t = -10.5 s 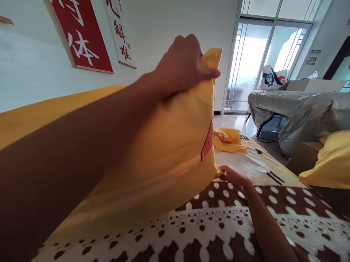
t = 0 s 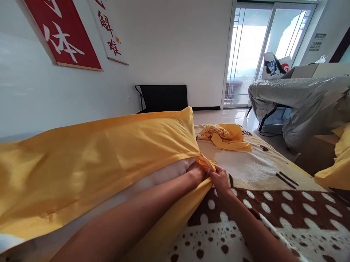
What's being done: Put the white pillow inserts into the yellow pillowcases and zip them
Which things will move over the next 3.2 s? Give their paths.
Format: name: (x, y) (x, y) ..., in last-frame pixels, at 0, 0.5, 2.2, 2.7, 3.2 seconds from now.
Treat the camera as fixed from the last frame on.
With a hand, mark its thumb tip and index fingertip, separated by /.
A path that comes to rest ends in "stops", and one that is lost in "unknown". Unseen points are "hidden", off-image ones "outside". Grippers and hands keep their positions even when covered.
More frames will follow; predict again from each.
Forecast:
yellow pillowcase with white pillow insert: (104, 182) (98, 185) (112, 183) (90, 195) (97, 187)
left hand: (212, 171)/(212, 166) (208, 180)/(206, 178) unknown
right hand: (210, 174)/(209, 173) (213, 172)/(212, 169) (210, 174)/(211, 173) (208, 167)/(206, 165) (195, 179)/(199, 183)

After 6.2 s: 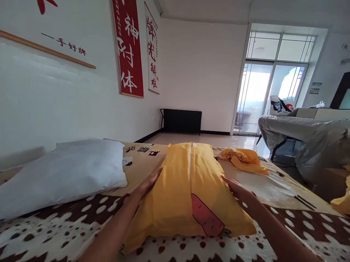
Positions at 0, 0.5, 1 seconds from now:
yellow pillowcase with white pillow insert: (189, 189) (191, 189) (204, 166)
right hand: (224, 177)/(220, 181) (212, 175)/(211, 174) (238, 165)/(238, 160)

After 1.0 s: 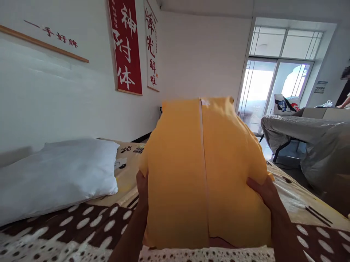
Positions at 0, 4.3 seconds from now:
yellow pillowcase with white pillow insert: (203, 175) (190, 216)
right hand: (246, 177)/(245, 169) (244, 185)/(233, 178)

